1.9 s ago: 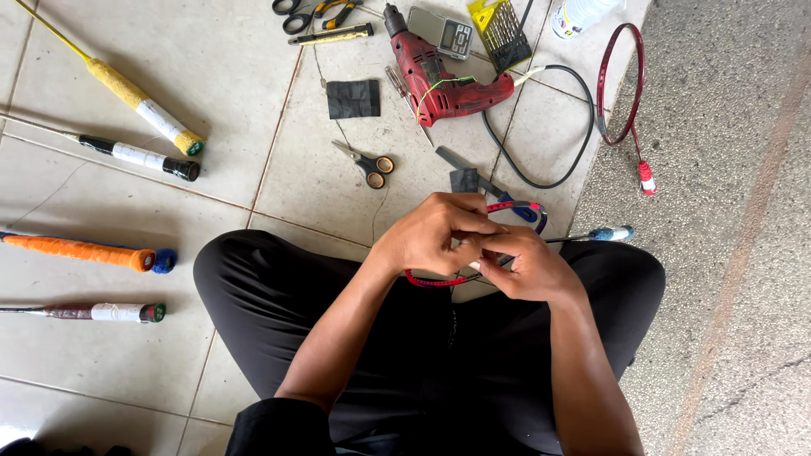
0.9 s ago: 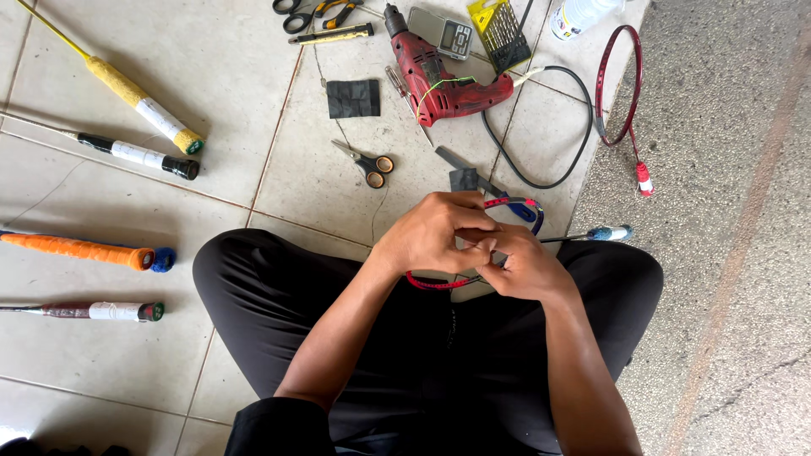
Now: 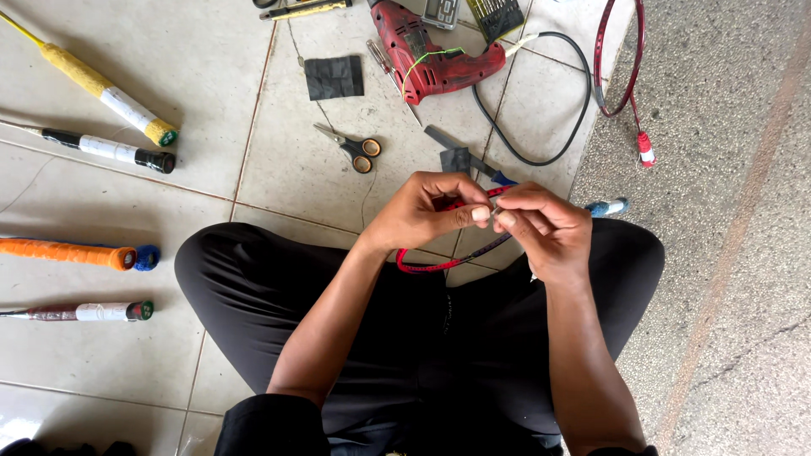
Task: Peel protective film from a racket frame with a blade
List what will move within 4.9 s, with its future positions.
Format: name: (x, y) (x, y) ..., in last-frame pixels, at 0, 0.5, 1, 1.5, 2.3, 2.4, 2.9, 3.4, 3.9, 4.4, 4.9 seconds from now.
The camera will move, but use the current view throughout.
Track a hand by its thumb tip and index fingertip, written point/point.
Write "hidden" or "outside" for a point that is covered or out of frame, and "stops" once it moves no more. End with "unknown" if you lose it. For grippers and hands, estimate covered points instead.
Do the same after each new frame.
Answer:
pink and navy racket with blue grip: (499, 241) (500, 241) (498, 240) (498, 239) (499, 240) (498, 241) (497, 242) (497, 241) (500, 243) (518, 191) (525, 153)
left hand: (489, 219)/(493, 210) (491, 219)/(494, 212) (489, 221)/(491, 216) (491, 219)/(491, 213) (493, 219)/(497, 215) (491, 219)/(495, 215) (491, 219)/(494, 215) (488, 220)/(491, 217) (494, 214)/(497, 205) (424, 170)/(435, 191) (446, 207)/(411, 170)
right hand: (501, 217)/(501, 202) (500, 212)/(504, 205) (501, 213)/(504, 211) (497, 216)/(499, 216) (505, 211)/(507, 208) (505, 211)/(508, 208) (504, 212)/(505, 211) (500, 214)/(503, 217) (504, 207)/(505, 203) (542, 166)/(535, 167) (561, 125)/(562, 121)

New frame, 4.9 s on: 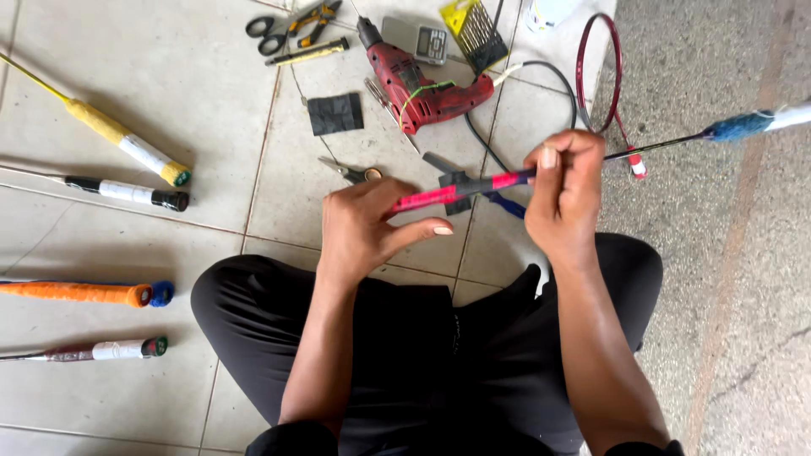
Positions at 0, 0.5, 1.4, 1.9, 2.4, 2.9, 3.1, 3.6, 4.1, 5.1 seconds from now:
pink and navy racket with blue grip: (520, 177) (561, 197) (535, 201) (477, 131) (455, 116) (451, 152) (470, 192) (447, 196) stops
dark red racket with red grip: (615, 113) (615, 113) (615, 113) (615, 113) (615, 113) (615, 113) (615, 113) (615, 113) (615, 113) (623, 76)
small metal blade: hidden hidden hidden (524, 174) (511, 161) (525, 153) hidden hidden hidden hidden
left hand: (450, 230)/(416, 197) (452, 254)/(398, 245) (435, 230)/(382, 232) (396, 180)/(363, 211) (370, 170)/(345, 199) (363, 179)/(330, 206) (383, 170)/(351, 190) (368, 147)/(357, 148) (546, 81)/(542, 75) (409, 100)/(455, 85)
right hand: (551, 150)/(551, 146) (578, 229)/(576, 231) (579, 199)/(585, 205) (529, 174)/(528, 170) (522, 164)/(520, 154) (533, 157)/(530, 151) (562, 151)/(559, 141) (595, 133)/(598, 122) (637, 122)/(630, 121) (636, 142)/(635, 150)

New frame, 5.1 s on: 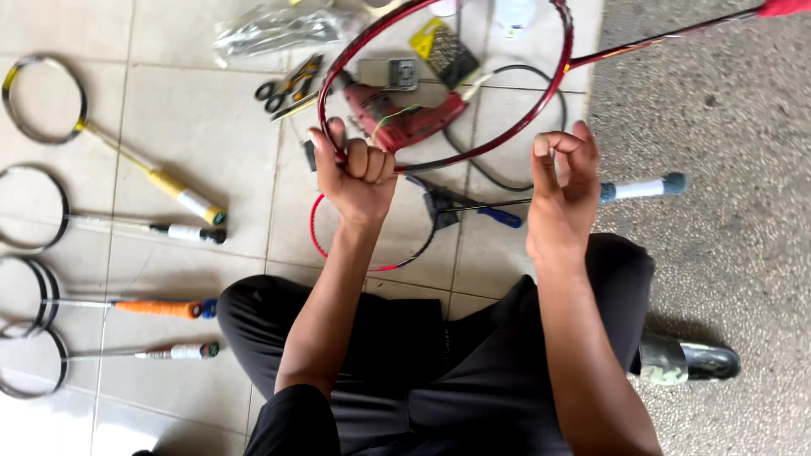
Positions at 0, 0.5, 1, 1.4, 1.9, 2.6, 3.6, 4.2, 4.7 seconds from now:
dark red racket with red grip: (566, 65) (589, 151) (613, 185) (620, 186) (692, 268) (742, 392) (752, 383) (752, 383) (745, 378)
left hand: (311, 141)/(334, 123) (247, 301)/(305, 280) (199, 295)/(273, 281) (205, 300)/(278, 289) (334, 324)/(361, 321) outside/(510, 407) (550, 420)/(516, 405) (548, 408)/(510, 400) (539, 376)/(510, 400)
right hand: (541, 140)/(544, 148) (459, 186)/(462, 181) (447, 203)/(455, 198) (451, 209)/(459, 204) (589, 310)/(579, 318) (553, 354)/(558, 352) (542, 348)/(548, 354) (539, 345)/(546, 352) (538, 342)/(544, 347)

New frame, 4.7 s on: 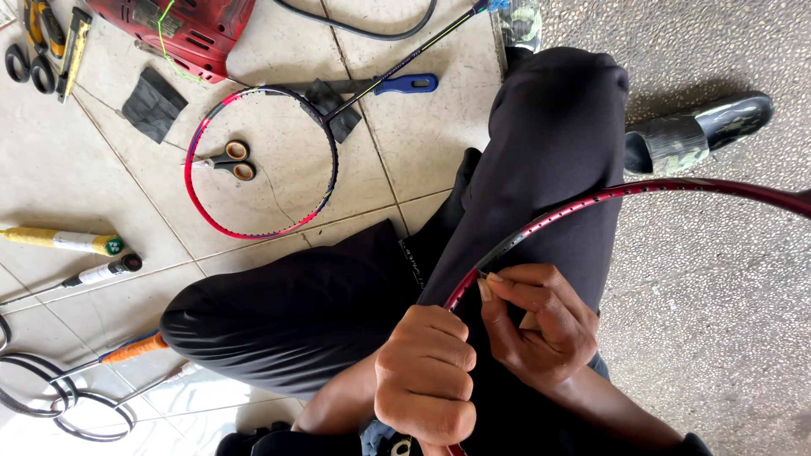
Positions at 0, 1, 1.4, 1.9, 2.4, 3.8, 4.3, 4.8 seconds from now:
dark red racket with red grip: (796, 201) (805, 201) outside outside outside outside outside outside
small metal blade: (482, 274) (512, 290) (499, 300) (498, 315) (479, 293) (495, 286) (490, 300) (489, 298)
left hand: (440, 441)/(447, 412) (458, 416)/(448, 417) outside/(460, 424) outside/(459, 422) (464, 423)/(453, 420) (487, 408)/(475, 434) outside/(482, 432) (504, 415)/(487, 437)
right hand: (487, 275)/(492, 285) (523, 289)/(528, 290) (519, 312)/(511, 309) (509, 321)/(496, 307) (491, 295)/(487, 315) (508, 299)/(498, 309) (502, 301)/(501, 326) (504, 298)/(504, 317)

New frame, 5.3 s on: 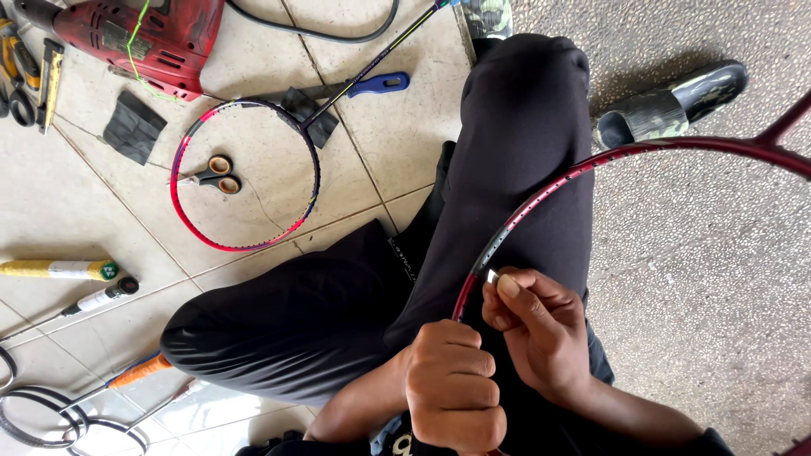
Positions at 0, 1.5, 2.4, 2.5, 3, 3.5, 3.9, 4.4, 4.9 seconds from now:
dark red racket with red grip: (763, 147) (759, 134) (755, 135) (756, 136) (752, 130) (753, 142) (754, 143) (757, 152) (759, 153)
small metal blade: (492, 276) (472, 278) (477, 280) (474, 282) (472, 279) (473, 282) (473, 279) (475, 281) (486, 279)
left hand: outside/(477, 416) outside/(463, 412) outside/(459, 411) outside/(457, 413) outside/(464, 412) outside/(463, 414) outside/(466, 415) outside/(473, 418) outside/(481, 417)
right hand: (506, 283)/(505, 308) (485, 278)/(489, 301) (492, 280)/(498, 308) (490, 283)/(492, 306) (486, 276)/(487, 307) (486, 281)/(490, 306) (486, 277)/(486, 303) (487, 280)/(492, 305) (499, 278)/(504, 305)

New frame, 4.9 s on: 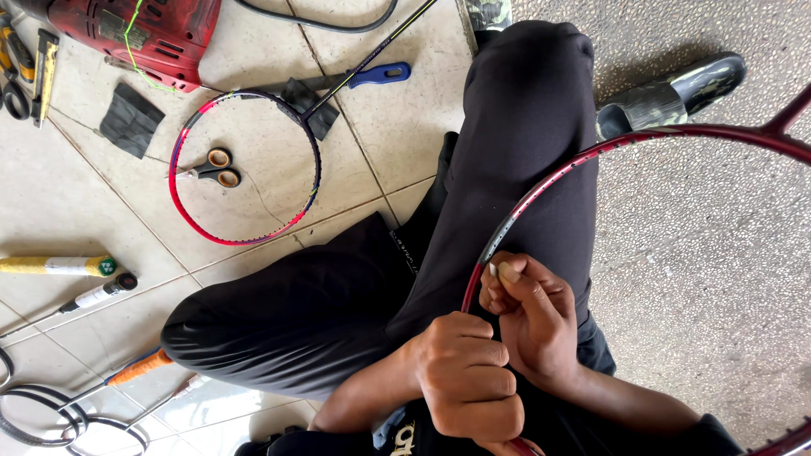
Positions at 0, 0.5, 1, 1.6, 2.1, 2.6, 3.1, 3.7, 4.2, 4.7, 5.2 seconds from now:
dark red racket with red grip: (770, 134) (769, 137) (775, 113) (752, 41) outside (577, 29) (533, 40) (436, 118) (428, 85) (451, 54) (463, 47)
small metal blade: (493, 269) (484, 271) (542, 299) (512, 290) (490, 283) (529, 204) (489, 115) (428, 191) (522, 265) hidden hidden
left hand: (523, 455)/(491, 404) (534, 426)/(497, 405) outside/(473, 401) (395, 398)/(423, 364) (284, 219)/(336, 260) (298, 182)/(317, 226) (232, 236)/(235, 245) (337, 293)/(276, 338) (420, 297)/(338, 329) (422, 297)/(372, 327) (432, 305)/(387, 331)
right hand: (506, 267)/(511, 294) (496, 265)/(503, 299) (556, 298)/(537, 304) (544, 297)/(526, 297) (491, 301)/(499, 290) (547, 199)/(548, 200) (506, 123)/(525, 91) (443, 189)/(453, 175) (525, 260)/(529, 256) (484, 285)/(481, 281) (494, 296)/(487, 289)

